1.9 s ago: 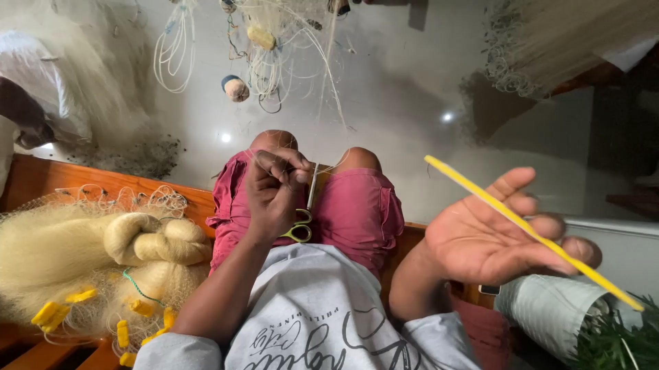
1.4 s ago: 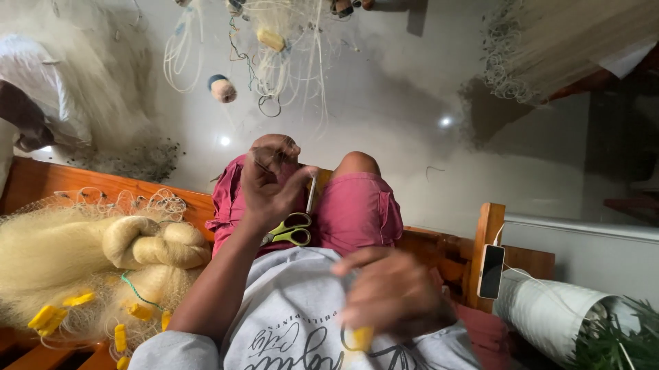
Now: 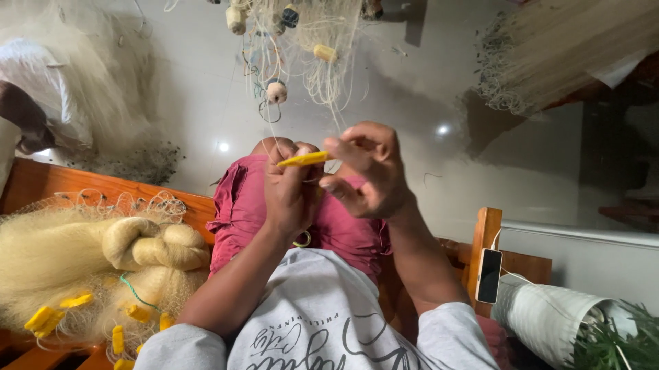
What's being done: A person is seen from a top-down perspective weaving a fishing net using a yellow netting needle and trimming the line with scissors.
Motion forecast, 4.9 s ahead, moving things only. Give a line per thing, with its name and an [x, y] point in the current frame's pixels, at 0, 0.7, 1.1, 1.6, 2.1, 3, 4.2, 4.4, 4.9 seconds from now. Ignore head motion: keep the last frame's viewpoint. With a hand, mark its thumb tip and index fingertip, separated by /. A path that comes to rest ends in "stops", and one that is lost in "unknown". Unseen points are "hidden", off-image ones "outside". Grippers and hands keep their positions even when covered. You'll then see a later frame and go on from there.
yellow netting needle: [309, 158] [434, 288] [381, 179] [382, 167] [376, 169] [367, 188] [400, 148] [399, 145] [381, 150]
fishing net with line and floats: [309, 57] [316, 59] [320, 59] [319, 57] [319, 51] [304, 62] [324, 66] stops
left hand: [304, 152]/[293, 162] [313, 167]/[293, 173] [320, 157]/[295, 166] [307, 163]/[305, 162] [303, 161]/[301, 159] [314, 187]/[314, 188] [311, 180]/[299, 177] [310, 179]/[299, 176] [321, 177]/[310, 170]
right hand: [325, 183]/[329, 143] [427, 295]/[420, 285] [385, 180]/[369, 178] [359, 155]/[350, 164] [353, 158]/[344, 168] [329, 181]/[331, 171] [361, 154]/[369, 150] [359, 152]/[369, 150] [345, 189]/[356, 169]

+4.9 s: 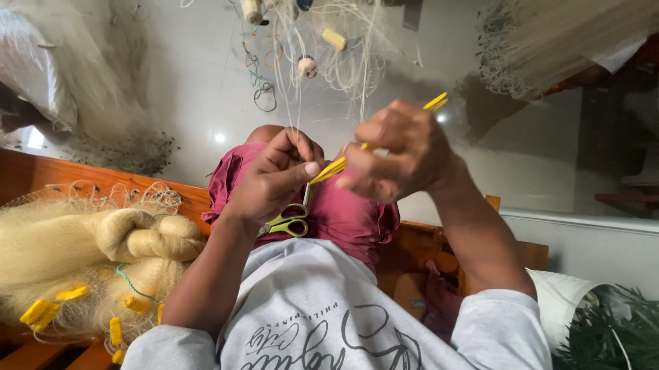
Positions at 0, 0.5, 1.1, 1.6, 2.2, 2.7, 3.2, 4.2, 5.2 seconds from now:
yellow netting needle: [379, 139] [330, 176] [296, 271] [305, 280] [372, 104] [311, 137] [386, 170] [266, 26] [316, 67]
fishing net with line and floats: [321, 47] [298, 40] [262, 29] [271, 31] [287, 40] [282, 39] [275, 38] [254, 60] [270, 50]
left hand: [316, 168]/[305, 161] [320, 165]/[324, 153] [255, 159]/[243, 167] [265, 160]/[249, 166] [259, 140]/[270, 150] [286, 149]/[275, 152] [294, 150]/[284, 155] [299, 149]/[288, 153] [301, 152]/[288, 161]
right hand: [341, 181]/[353, 159] [322, 179]/[299, 201] [291, 279]/[282, 266] [296, 299]/[287, 275] [333, 115]/[316, 120] [312, 145]/[300, 114] [372, 187]/[380, 162] outside/[252, 25] outside/[343, 54]

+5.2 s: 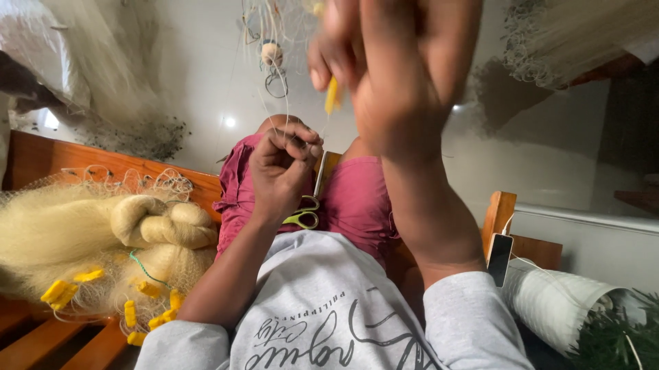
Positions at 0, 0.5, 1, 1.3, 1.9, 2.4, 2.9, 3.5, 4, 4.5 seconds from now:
yellow netting needle: [336, 72] [445, 180] [323, 213] [318, 207] [378, 208] [421, 190] [388, 197] [373, 191] [440, 153] [429, 159]
green-handled scissors: [295, 215] [295, 215] [284, 217] [277, 226] [329, 212] [397, 191] [365, 204] [355, 181] [387, 149] [381, 150]
fishing net with line and floats: [283, 41] [296, 37] [304, 43] [302, 28] [295, 22] [285, 22] [275, 24] [288, 28] [314, 30] [320, 31]
left hand: [312, 149]/[299, 159] [320, 153]/[285, 152] [320, 144]/[319, 150] [302, 144]/[307, 144] [303, 131]/[284, 139] [316, 138]/[289, 147] [289, 144]/[275, 152] [285, 163]/[285, 155] [309, 166]/[311, 165] [312, 169]/[309, 166]
right hand: outside/[365, 55] [447, 193]/[444, 172] [305, 221]/[301, 216] [301, 215]/[293, 212] [343, 227]/[337, 207] [389, 218]/[392, 167] [361, 231]/[351, 186] [352, 186]/[364, 162] [414, 147]/[398, 131] [405, 151]/[392, 133]

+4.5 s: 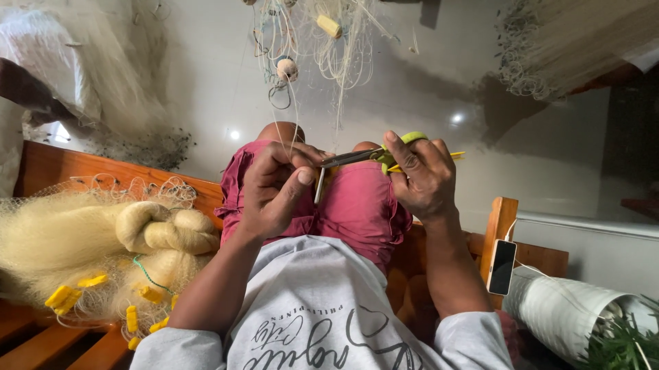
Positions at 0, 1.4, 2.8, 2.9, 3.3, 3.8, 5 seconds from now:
yellow netting needle: [424, 162] [341, 215] [346, 273] [347, 276] [365, 271] [362, 149] [433, 241]
green-handled scissors: [377, 154] [293, 233] [285, 235] stops
fishing net with line and floats: [315, 41] [293, 40] [262, 22] [263, 24] [273, 28] [280, 37] [308, 33]
left hand: [309, 171]/[306, 169] [272, 140]/[269, 146] [255, 157]/[245, 158] [267, 155]/[254, 158] [297, 141]/[265, 145] [274, 140]/[275, 159] [325, 129]/[331, 143]
right hand: [401, 155]/[387, 137] [313, 220]/[308, 223] [312, 303]/[306, 297] [313, 303]/[307, 301] [320, 295]/[319, 285] [347, 153]/[326, 122] [468, 262]/[449, 250]

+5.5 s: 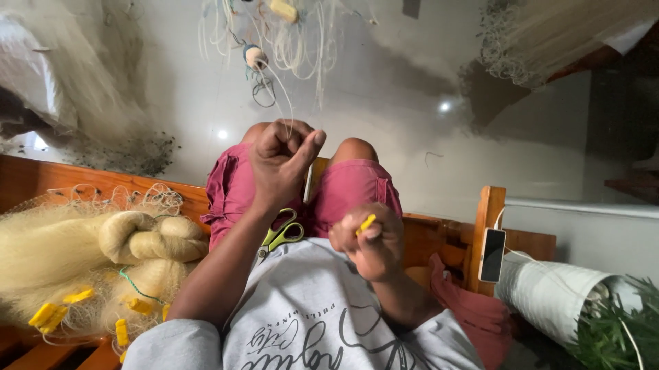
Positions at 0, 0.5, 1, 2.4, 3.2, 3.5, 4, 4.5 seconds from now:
yellow netting needle: [366, 224] [386, 158] [343, 144] [363, 243] [395, 132] [339, 167] [340, 287] [381, 220]
fishing net with line and floats: [284, 35] [272, 38] [274, 38] [298, 26] [281, 28] [279, 30] [284, 35] [287, 39]
left hand: [321, 136]/[298, 152] [283, 129]/[279, 144] [298, 135]/[299, 155] [339, 145]/[326, 146] [309, 139]/[309, 151] [329, 150]/[326, 165] [321, 143]/[309, 154] [334, 144]/[309, 158]
right hand: [365, 232]/[349, 227] [361, 172]/[358, 166] [337, 152]/[348, 129] [361, 247]/[338, 235] [359, 142]/[356, 129] [323, 214]/[324, 199] [338, 287]/[320, 273] [377, 235]/[357, 222]

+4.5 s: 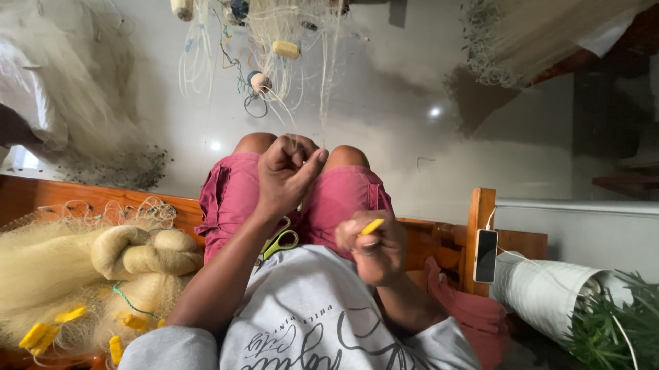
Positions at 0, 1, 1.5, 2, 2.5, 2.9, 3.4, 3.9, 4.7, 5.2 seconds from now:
yellow netting needle: [372, 226] [279, 187] [282, 188] [288, 187] [286, 190] [286, 190] [290, 190] [291, 189] [253, 166] [279, 173]
green-handled scissors: [274, 244] [274, 244] [274, 243] [407, 185] [372, 165] [371, 168] [373, 169] [373, 168] [326, 222] [264, 260]
fishing net with line and floats: [276, 53] [263, 38] [265, 37] [272, 45] [270, 47] [274, 48] [275, 48] [277, 47] [277, 42] [273, 34]
left hand: [325, 153]/[301, 167] [269, 159]/[275, 164] [272, 158]/[286, 167] [284, 162]/[297, 169] [285, 167]/[301, 174] [285, 167]/[299, 174] [288, 163]/[302, 171] [288, 163]/[302, 170] [244, 133]/[258, 140] [290, 156]/[303, 157]
right hand: [369, 241]/[349, 229] [297, 230]/[295, 219] [287, 241]/[280, 230] [397, 190]/[416, 158] [399, 178]/[384, 140] [398, 182]/[383, 146] [401, 182]/[388, 147] [404, 176]/[389, 145] [349, 229]/[330, 208] [283, 249]/[282, 247]

